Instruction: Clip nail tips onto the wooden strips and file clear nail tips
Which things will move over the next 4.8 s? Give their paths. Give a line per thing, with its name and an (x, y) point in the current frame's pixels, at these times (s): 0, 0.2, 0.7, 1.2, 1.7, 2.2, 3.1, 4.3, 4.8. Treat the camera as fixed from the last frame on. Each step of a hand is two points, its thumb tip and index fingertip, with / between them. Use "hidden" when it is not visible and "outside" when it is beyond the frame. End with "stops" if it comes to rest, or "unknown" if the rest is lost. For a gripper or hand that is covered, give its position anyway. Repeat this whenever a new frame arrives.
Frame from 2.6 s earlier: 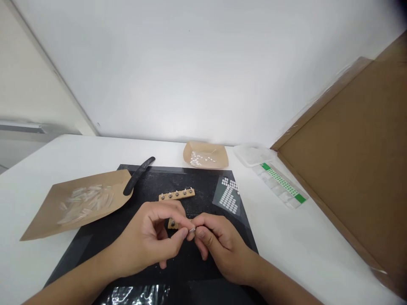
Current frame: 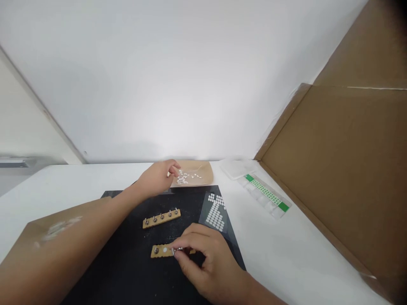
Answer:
small metal holder with nail tip: (177, 250) (182, 242) (171, 240) (165, 248) (162, 250) (163, 247) (162, 249) stops
small metal holder with nail tip: hidden (173, 248) (173, 248) (173, 248) (173, 248) (173, 248) (173, 248) (178, 233) (176, 244)
left hand: (176, 175)/(179, 170) (162, 191)/(162, 186) (150, 250)/(165, 234) (156, 265)/(168, 221) (155, 259)/(166, 232) (155, 254)/(165, 228) (155, 255)/(164, 231) (153, 258)/(164, 233) (159, 252)/(162, 239)
right hand: (178, 255)/(167, 254) (182, 244)/(174, 240) (176, 241)/(171, 240) (169, 247)/(162, 248) (168, 248)/(160, 248) (169, 249)/(161, 247) (170, 251)/(168, 242) (177, 232)/(177, 236) (174, 242)/(172, 244)

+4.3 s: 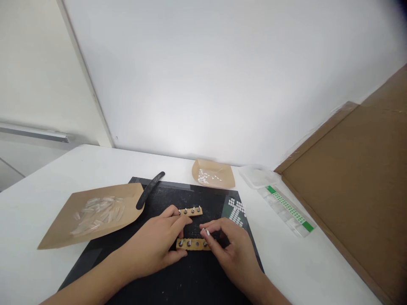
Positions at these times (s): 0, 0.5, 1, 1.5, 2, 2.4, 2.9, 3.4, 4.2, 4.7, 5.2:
small metal holder with nail tip: (207, 232) (207, 243) (214, 230) (207, 240) (200, 252) (201, 252) (201, 254) (202, 270) (202, 260) (203, 257) (201, 264)
left hand: (180, 250)/(192, 229) (193, 247)/(195, 235) (190, 254)/(194, 237) (187, 241)/(200, 238) (191, 249)/(203, 251) (194, 251)/(203, 252) (195, 254)/(202, 255) (196, 269)/(199, 275) (198, 259)/(202, 263) (198, 257)/(207, 261) (200, 265)/(198, 274)
right hand: (206, 231)/(206, 234) (206, 241)/(204, 242) (218, 230)/(208, 230) (209, 240)/(209, 244) (201, 258)/(203, 256) (204, 254)/(204, 256) (206, 256)/(205, 259) (202, 272)/(204, 270) (201, 274)/(203, 272) (201, 266)/(204, 274) (203, 274)/(206, 282)

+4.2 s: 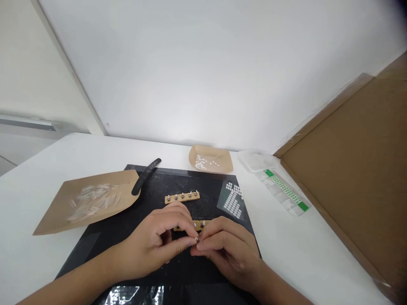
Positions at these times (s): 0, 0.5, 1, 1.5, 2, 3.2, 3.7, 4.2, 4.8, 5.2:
small metal holder with nail tip: (197, 240) (198, 237) (196, 244) (197, 246) (195, 239) (191, 242) (194, 241) (196, 239) (196, 250) (195, 250)
left hand: (193, 239)/(197, 242) (193, 238)/(201, 241) (196, 244)/(193, 253) (198, 245)/(190, 252) (190, 237)/(200, 240) (189, 235)/(187, 247) (189, 238)/(186, 247) (190, 242)/(192, 245) (193, 253)/(195, 252) (185, 254)/(192, 254)
right hand: (196, 252)/(197, 251) (197, 246)/(199, 252) (199, 252)/(201, 259) (197, 257)/(203, 263) (195, 255)/(201, 253) (197, 249)/(195, 257) (193, 256)/(199, 254) (192, 257)/(204, 251) (199, 259)/(200, 260) (199, 254)/(200, 256)

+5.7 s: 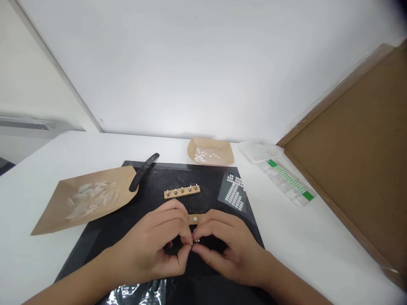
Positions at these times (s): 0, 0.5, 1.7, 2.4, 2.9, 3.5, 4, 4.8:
small metal holder with nail tip: (195, 241) (197, 223) (197, 219) stops
small metal holder with nail tip: (204, 218) (204, 218) (204, 218) (204, 216) (207, 210) (198, 257) (199, 258) (199, 239)
left hand: (186, 238)/(190, 246) (183, 224)/(198, 209) (182, 223)/(191, 214) (181, 222)/(190, 214) (180, 222)/(189, 213) (190, 249)/(201, 252) (195, 254)/(203, 255) (187, 236)/(197, 242)
right hand: (194, 250)/(194, 242) (198, 224)/(198, 224) (200, 223)/(199, 219) (202, 219)/(206, 219) (206, 210)/(208, 212) (197, 255)/(203, 250) (196, 272)/(206, 257) (204, 242)/(197, 239)

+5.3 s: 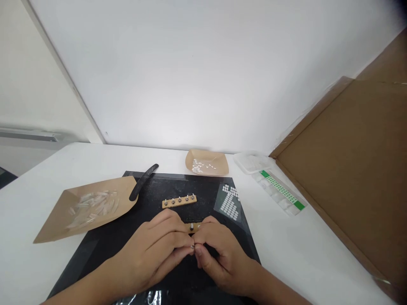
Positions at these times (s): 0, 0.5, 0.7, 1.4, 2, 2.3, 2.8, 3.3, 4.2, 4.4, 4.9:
left hand: (185, 245)/(195, 247) (185, 243)/(195, 241) (185, 238)/(192, 240) (185, 240)/(189, 238) (190, 247)/(188, 241) (189, 253)/(186, 244) (181, 253)/(180, 250) (185, 254)/(182, 248) (189, 251)/(183, 248) (188, 250)/(182, 248) (184, 258)/(177, 250)
right hand: (198, 246)/(198, 260) (198, 240)/(195, 245) (197, 239)/(194, 242) (198, 237)/(194, 238) (197, 239)/(196, 241) (196, 241)/(196, 245) (194, 244)/(194, 250) (194, 244)/(195, 247) (195, 240)/(196, 244) (194, 241)/(195, 244) (195, 243)/(194, 247)

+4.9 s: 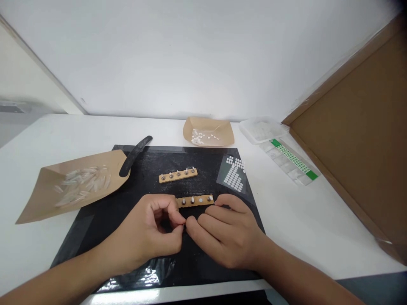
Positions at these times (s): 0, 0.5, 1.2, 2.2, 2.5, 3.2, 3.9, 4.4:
small metal holder with nail tip: (185, 224) (184, 225) (193, 230) (190, 216) (191, 216) (190, 219) (191, 221) (190, 225)
left hand: (184, 234)/(176, 227) (181, 234)/(173, 228) (184, 227)/(192, 233) (185, 216)/(191, 222) (187, 214)/(192, 220) (187, 217)/(191, 227) (186, 220)/(190, 225) (186, 220)/(193, 228)
right hand: (196, 222)/(195, 224) (192, 222)/(193, 225) (199, 234)/(198, 246) (190, 223)/(199, 240) (190, 221)/(199, 238) (189, 227)/(194, 240) (194, 220)/(200, 243) (191, 231)/(195, 247)

